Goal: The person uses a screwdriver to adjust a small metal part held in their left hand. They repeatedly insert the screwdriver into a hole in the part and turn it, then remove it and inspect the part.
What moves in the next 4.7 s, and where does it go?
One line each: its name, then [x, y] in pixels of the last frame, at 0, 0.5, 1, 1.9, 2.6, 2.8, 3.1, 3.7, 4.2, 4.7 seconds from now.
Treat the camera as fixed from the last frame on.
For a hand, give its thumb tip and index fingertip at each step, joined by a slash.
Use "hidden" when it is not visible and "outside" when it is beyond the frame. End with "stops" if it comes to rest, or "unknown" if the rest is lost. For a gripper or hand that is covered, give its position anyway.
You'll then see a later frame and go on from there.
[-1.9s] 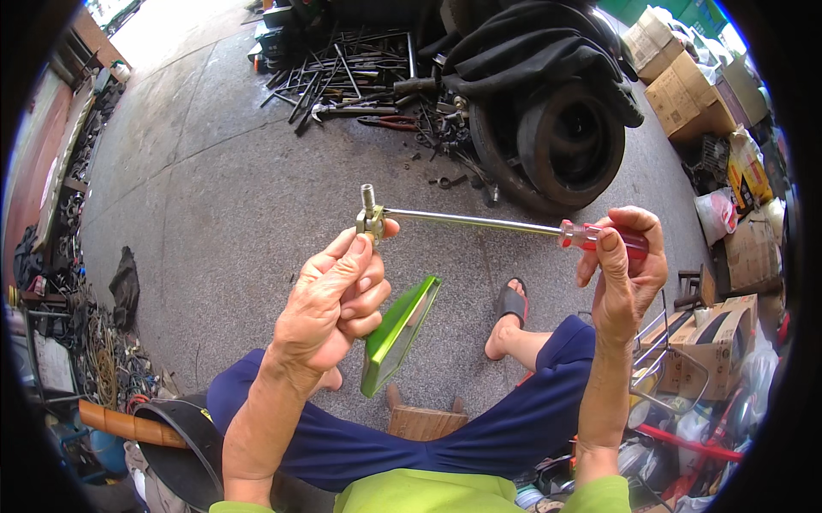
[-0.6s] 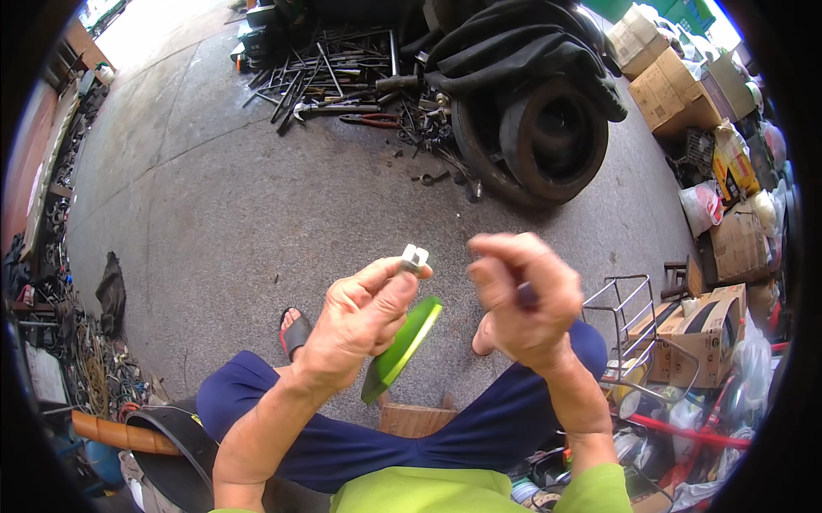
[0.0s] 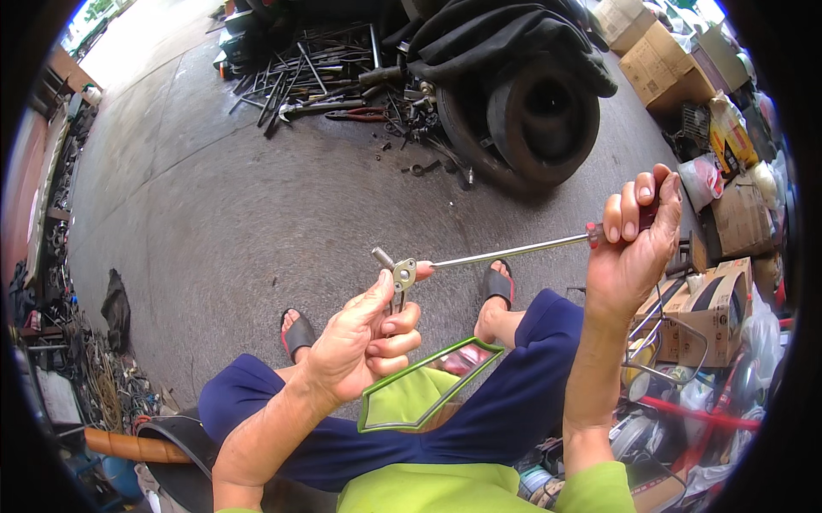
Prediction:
red-handled screwdriver: [565, 241] [553, 251] [557, 252] [528, 265] [527, 260] [527, 260] [527, 254] [511, 222] [543, 201] [596, 243]
green mirror with metal hinge stem: [417, 385] [421, 387] [420, 390] [399, 357] [397, 359] [397, 359] [397, 344] [383, 320] [382, 318] [391, 339]
left hand: [385, 274]/[428, 271] [393, 283]/[431, 288] [397, 286]/[437, 292] [345, 248]/[393, 241] [339, 248]/[389, 240] [336, 249]/[388, 238] [338, 248]/[379, 235] [328, 252]/[354, 225] [315, 226]/[347, 221] [397, 280]/[400, 259]
right hand: [681, 186]/[657, 166] [677, 186]/[648, 167] [679, 187]/[653, 167] [615, 250]/[627, 250] [637, 246]/[637, 246] [636, 245]/[636, 244] [632, 231]/[629, 239] [604, 194]/[593, 209] [647, 189]/[631, 198] [566, 230]/[548, 212]

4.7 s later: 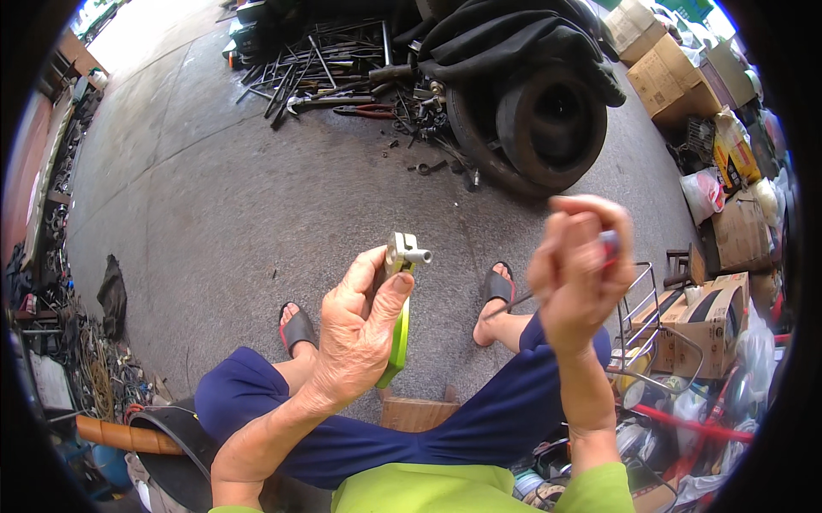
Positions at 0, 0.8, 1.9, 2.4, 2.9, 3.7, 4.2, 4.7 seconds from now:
red-handled screwdriver: [606, 246] [494, 280] [491, 283] [555, 248] [566, 196] [553, 223] [553, 228] [553, 232]
green mirror with metal hinge stem: [398, 336] [398, 347] [393, 363] [400, 378] [388, 355] [394, 351] [403, 360] [403, 358]
left hand: [408, 276]/[410, 256] [425, 293]/[423, 271] [418, 293]/[430, 288] [398, 280]/[423, 291] [341, 247]/[371, 223] [364, 267]/[389, 218] [354, 256]/[404, 243] [360, 266]/[410, 248]
right hand: [578, 232]/[560, 214] [442, 263]/[449, 246] [443, 262]/[443, 251] [510, 211]/[501, 208] [657, 192]/[611, 196] [647, 194]/[617, 204] stops

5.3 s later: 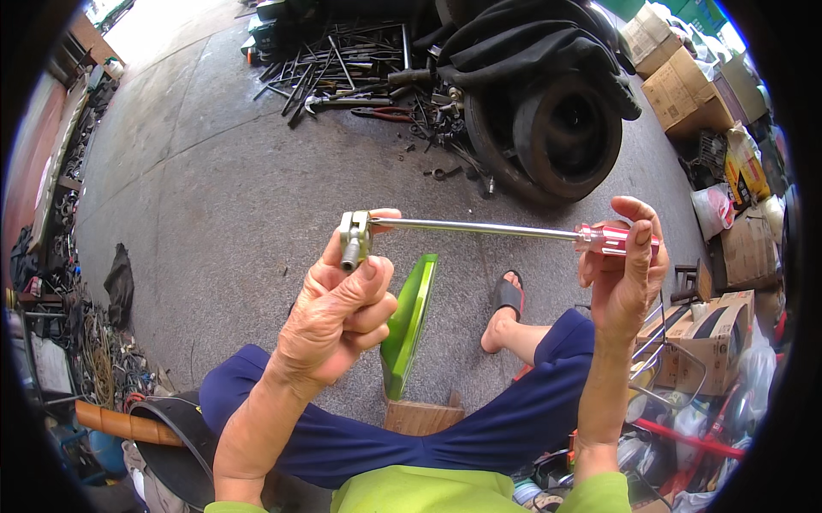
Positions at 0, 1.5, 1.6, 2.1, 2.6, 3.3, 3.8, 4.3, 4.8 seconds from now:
red-handled screwdriver: [546, 232] [552, 231] [555, 242] [548, 232] [553, 228] [553, 221] [559, 208] [559, 208] [555, 202]
green mirror with metal hinge stem: [408, 323] [420, 330] [421, 332] [414, 306] [419, 278] [428, 285] [387, 247] [345, 207] [317, 223]
left hand: [371, 263]/[392, 218] [375, 256]/[410, 231] [375, 262]/[407, 237] [375, 255]/[384, 231] [358, 248]/[370, 223] [357, 240]/[379, 221] [335, 229]/[359, 221] [355, 243]/[347, 211] [325, 236]/[316, 190]
right hand: [645, 224]/[616, 202] [642, 233]/[637, 211] [635, 237]/[634, 224] [603, 234]/[600, 204] [595, 225]/[584, 208] [594, 214]/[576, 203] [600, 199]/[589, 197] stops

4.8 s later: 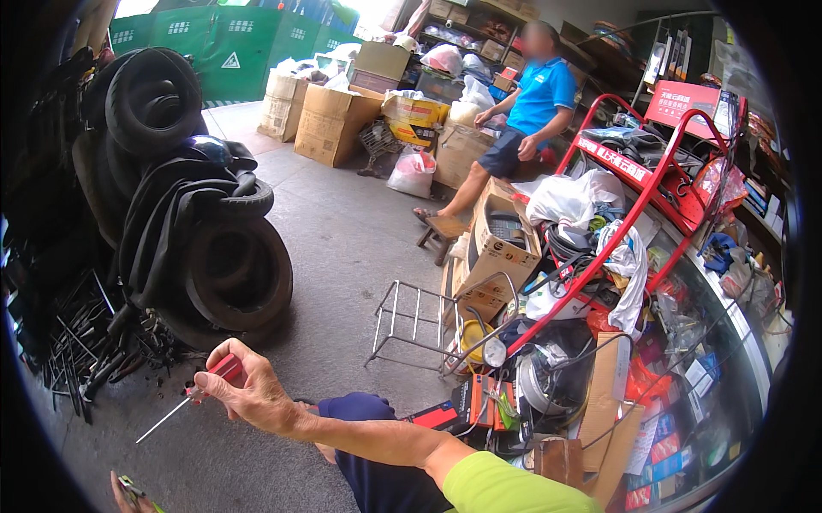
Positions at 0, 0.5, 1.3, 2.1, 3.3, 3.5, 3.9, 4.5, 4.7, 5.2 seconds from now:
red-handled screwdriver: [186, 400] [190, 391] [194, 438] [193, 444] [198, 440] [200, 439] [209, 418] [220, 478] [228, 483] [224, 464]
green mirror with metal hinge stem: [139, 496] outside outside outside outside outside outside [195, 498] stops
left hand: [148, 500]/[122, 479] [135, 492]/[130, 476] [135, 494]/[138, 476] [137, 495]/[130, 469] [143, 497]/[128, 469] [145, 498]/[130, 471] [144, 493]/[145, 477] [209, 500]/[190, 479] [217, 503]/[196, 483] [209, 502]/[192, 482]
right hand: [200, 377]/[211, 365] [221, 357]/[227, 354] [214, 409]/[223, 389] [215, 429]/[222, 395] [216, 418]/[220, 386] [218, 417]/[217, 382] [222, 377]/[218, 340] outside/[179, 466] [220, 511]/[185, 472] [202, 487]/[187, 466]

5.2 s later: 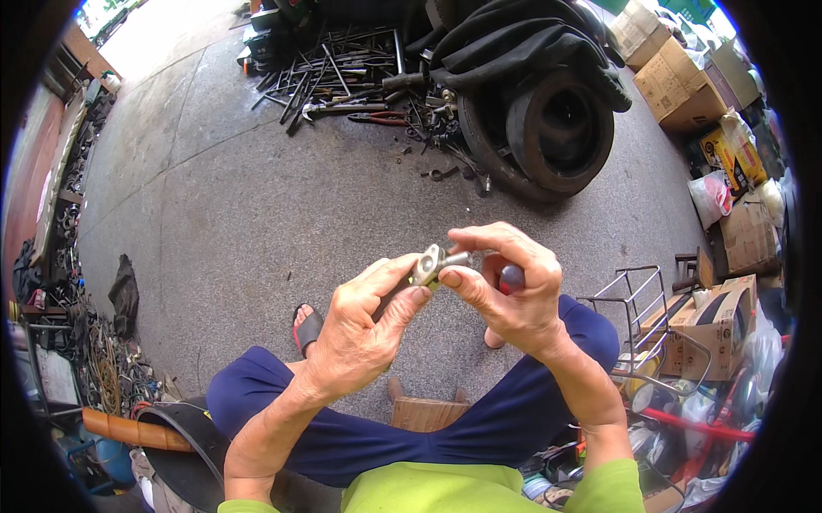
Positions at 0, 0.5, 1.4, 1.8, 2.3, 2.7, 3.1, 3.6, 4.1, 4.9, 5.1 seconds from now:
red-handled screwdriver: [511, 278] [472, 320] [494, 274] [487, 280] [491, 280] [513, 262] [560, 254] [499, 271] [488, 282] [488, 282] [513, 258]
green mirror with metal hinge stem: [417, 277] [403, 268] [405, 276] [404, 278] [404, 282] [391, 352] [405, 350] [386, 346] [384, 348] stops
left hand: [429, 294]/[430, 260] [413, 279]/[410, 254] [421, 284]/[420, 264] [418, 287]/[420, 273] [423, 289]/[426, 276] [418, 284]/[431, 283] [409, 279]/[413, 268] [416, 277]/[420, 277] [415, 282]/[419, 284] [420, 289]/[424, 283] [423, 292]/[427, 280]
right hand: [448, 275]/[453, 242] [430, 292]/[435, 270] [442, 260]/[451, 243] [439, 264]/[448, 251] [443, 263]/[450, 252] [467, 235]/[478, 214] [646, 178]/[603, 174] [456, 265]/[447, 228] [435, 286]/[445, 274] [431, 286]/[448, 278] [456, 249]/[464, 244]

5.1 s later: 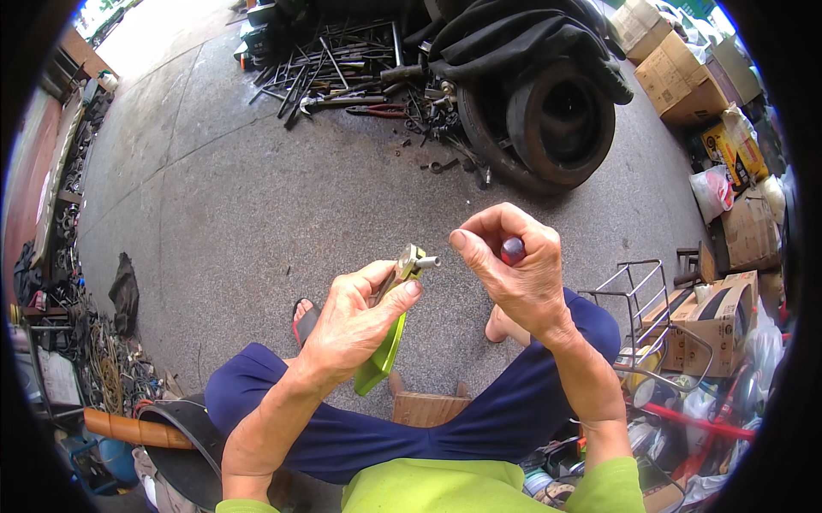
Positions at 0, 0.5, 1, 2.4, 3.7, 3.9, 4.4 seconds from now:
red-handled screwdriver: [512, 251] [479, 291] [494, 271] [491, 288] [493, 276] [478, 304] [492, 278]
right hand: [454, 241]/[462, 237] [423, 298]/[425, 272] [436, 271]/[441, 252] [432, 292]/[434, 273] [442, 270]/[449, 257] [428, 301]/[429, 281] [444, 271]/[453, 260]

